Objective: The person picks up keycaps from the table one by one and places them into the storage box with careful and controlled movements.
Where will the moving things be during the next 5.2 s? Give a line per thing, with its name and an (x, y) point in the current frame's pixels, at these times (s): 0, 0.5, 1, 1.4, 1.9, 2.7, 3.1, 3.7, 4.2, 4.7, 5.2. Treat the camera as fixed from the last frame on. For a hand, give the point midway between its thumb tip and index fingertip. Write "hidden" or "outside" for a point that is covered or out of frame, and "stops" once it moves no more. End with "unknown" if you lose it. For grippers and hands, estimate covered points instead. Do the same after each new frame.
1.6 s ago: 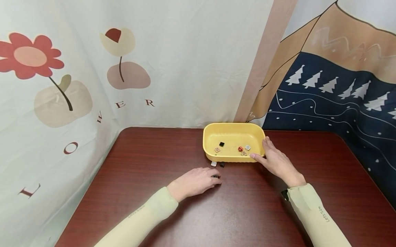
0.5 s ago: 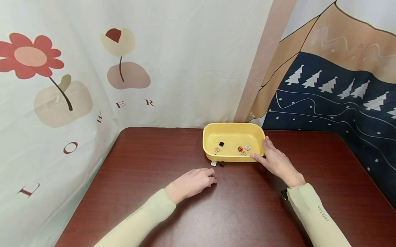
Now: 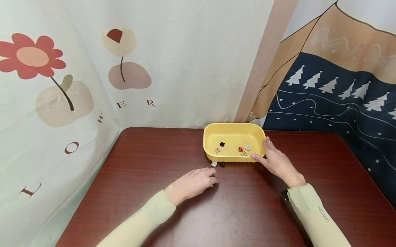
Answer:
black keycap: (213, 176) hidden hidden hidden hidden (229, 147) hidden hidden hidden hidden hidden
left hand: (210, 183) (214, 183) (224, 168) (226, 155) (227, 150) (227, 149) (228, 145) (214, 149) (213, 168) (212, 175) (211, 178)

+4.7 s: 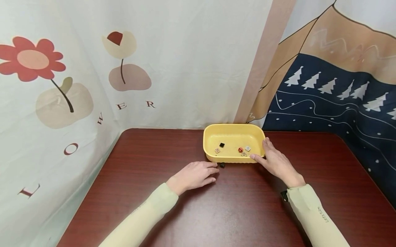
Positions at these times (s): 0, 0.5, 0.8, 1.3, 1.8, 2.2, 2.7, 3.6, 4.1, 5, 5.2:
left hand: (211, 176) (211, 179) (213, 175) (209, 176) (204, 176) (206, 172) (215, 164) (225, 151) stops

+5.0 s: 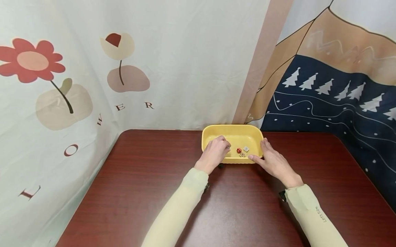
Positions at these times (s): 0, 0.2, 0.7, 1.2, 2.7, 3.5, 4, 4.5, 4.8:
left hand: (225, 149) (224, 149) (224, 146) (210, 145) unknown
right hand: (251, 149) (251, 149) (251, 149) (250, 148) (235, 148) (214, 179) (219, 179) (220, 178) (224, 182)

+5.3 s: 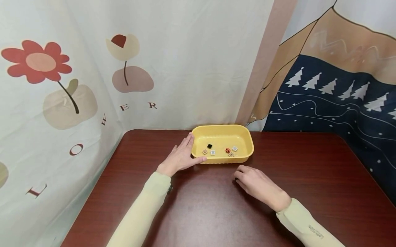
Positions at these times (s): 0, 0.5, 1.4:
right hand: (231, 181) (227, 162) (217, 147)

